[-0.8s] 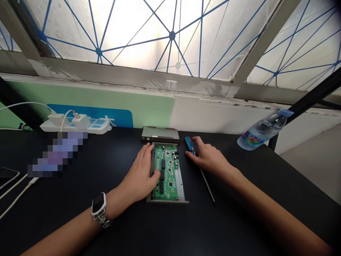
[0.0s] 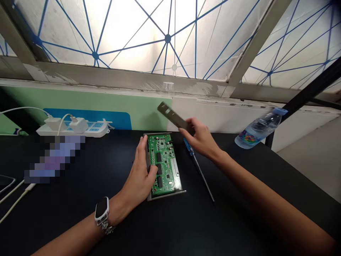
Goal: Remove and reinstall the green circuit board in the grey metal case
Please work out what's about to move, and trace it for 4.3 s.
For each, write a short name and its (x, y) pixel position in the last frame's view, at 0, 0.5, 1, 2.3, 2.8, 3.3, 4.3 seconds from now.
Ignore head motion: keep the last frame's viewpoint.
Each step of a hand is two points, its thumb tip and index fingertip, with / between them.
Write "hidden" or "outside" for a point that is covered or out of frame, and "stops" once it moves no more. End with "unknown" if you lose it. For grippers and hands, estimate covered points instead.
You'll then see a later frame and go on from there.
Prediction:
grey metal case base with green circuit board: (163, 165) (162, 162) (161, 160) (154, 163) (162, 164) (187, 136) (165, 156)
grey metal case cover: (175, 119) (179, 135) (184, 151) hidden (171, 163) (185, 134) (166, 163)
left hand: (155, 163)/(148, 135) (155, 154)/(142, 134) (154, 153)/(143, 134) (155, 153)/(147, 137) (160, 159)/(149, 136) (138, 158)/(136, 159) (151, 152)/(151, 154)

